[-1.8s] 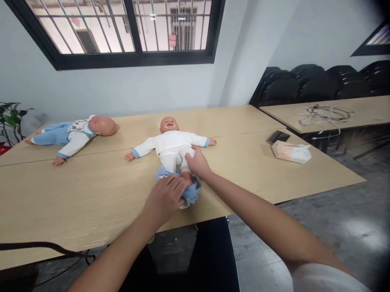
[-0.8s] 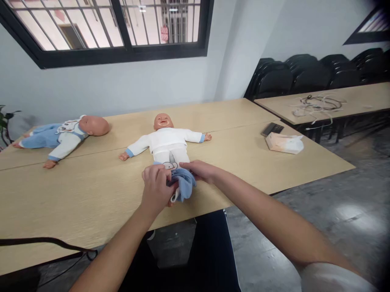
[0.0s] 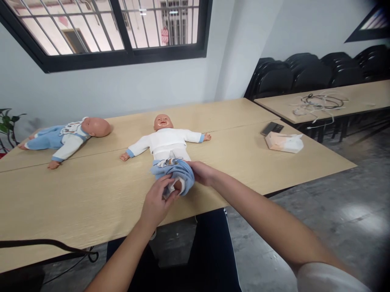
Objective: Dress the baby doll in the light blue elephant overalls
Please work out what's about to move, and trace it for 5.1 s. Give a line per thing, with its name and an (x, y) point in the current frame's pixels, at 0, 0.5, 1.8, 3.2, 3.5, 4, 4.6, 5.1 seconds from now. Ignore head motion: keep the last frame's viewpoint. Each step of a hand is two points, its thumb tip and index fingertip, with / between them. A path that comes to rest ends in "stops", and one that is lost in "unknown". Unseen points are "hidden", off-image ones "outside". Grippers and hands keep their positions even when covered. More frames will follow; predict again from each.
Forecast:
baby doll in white shirt: (168, 146) (169, 146) (169, 146) (173, 149) (176, 156) (176, 162) stops
light blue elephant overalls: (175, 172) (176, 171) (175, 159) (184, 164) (185, 172) (183, 179) (184, 182) (184, 183)
left hand: (174, 190)/(173, 181) (169, 186)/(172, 177) (183, 192)/(185, 187) (164, 164)/(163, 162) (155, 162)/(159, 165) (150, 153)/(149, 151) (156, 173)/(148, 173) (169, 184)/(156, 176)
right hand: (179, 161)/(176, 168) (178, 163)/(176, 169) (182, 130)/(182, 132) (201, 177)/(194, 160) (212, 185)/(202, 165) (215, 198)/(202, 173) (192, 157)/(192, 154) (204, 151)/(200, 151)

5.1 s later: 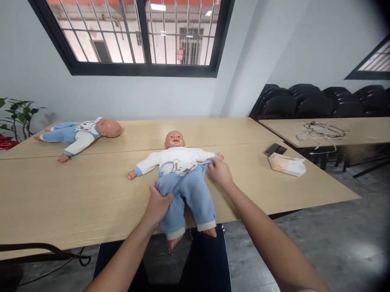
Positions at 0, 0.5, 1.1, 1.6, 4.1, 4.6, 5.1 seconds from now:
baby doll in white shirt: (180, 174) (180, 175) (180, 174) (178, 176) (187, 177) (191, 174) (191, 173)
left hand: (172, 192)/(160, 182) (162, 177)/(162, 178) (158, 180)/(160, 182) (157, 187)/(160, 185) (174, 171)/(172, 170) (174, 170)/(171, 168) (174, 168)/(170, 165)
right hand: (208, 164)/(205, 162) (203, 159)/(206, 159) (172, 177)/(167, 173) (161, 203)/(166, 192) (191, 209)/(188, 187) (209, 178)/(207, 173) (208, 172)/(210, 173)

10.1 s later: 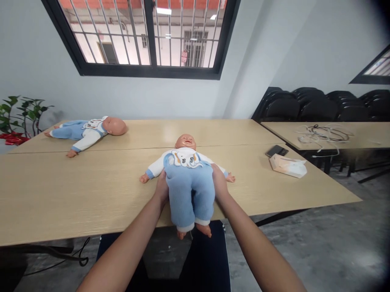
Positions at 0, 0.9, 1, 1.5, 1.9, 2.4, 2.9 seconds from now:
baby doll in white shirt: (188, 172) (185, 177) (185, 177) (183, 178) (184, 177) (186, 178) (187, 178)
light blue elephant overalls: (190, 187) (187, 193) (187, 193) (184, 194) (185, 193) (188, 194) (188, 195)
right hand: (204, 170)/(202, 166) (202, 169)/(201, 169) (201, 169)/(200, 170) (196, 168)/(198, 169) (199, 169)/(204, 172) (203, 171)/(203, 173) (205, 179)/(202, 174)

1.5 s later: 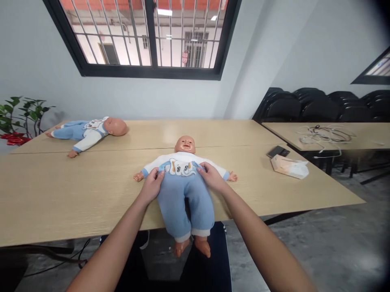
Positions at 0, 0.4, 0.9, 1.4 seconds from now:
left hand: (166, 171)/(166, 173) (168, 161)/(168, 164) (165, 177)/(165, 176) (168, 181)/(171, 176)
right hand: (197, 168)/(198, 170) (200, 170)/(205, 173) (204, 172)/(204, 173) (206, 179)/(203, 175)

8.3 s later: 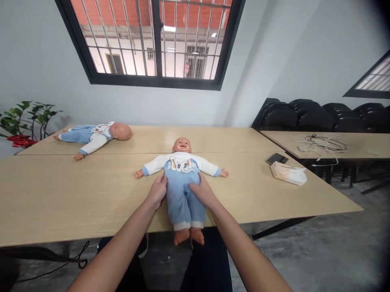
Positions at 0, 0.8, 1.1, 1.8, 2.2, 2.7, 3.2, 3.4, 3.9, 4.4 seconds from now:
left hand: (168, 173)/(170, 172) (167, 169)/(166, 175) (162, 169)/(161, 173) (156, 168)/(156, 169) (157, 164)/(158, 162) (154, 164)/(156, 162) (152, 161)/(153, 160) (153, 160)/(154, 160) (152, 159)/(153, 159) (161, 165)/(158, 169)
right hand: (190, 183)/(197, 171) (157, 168)/(155, 169) (155, 158)/(150, 154) (158, 154)/(156, 145) (157, 155)/(154, 143) (156, 149)/(152, 142) (166, 157)/(158, 157) (166, 158)/(157, 158) (160, 156)/(160, 162) (154, 156)/(160, 159)

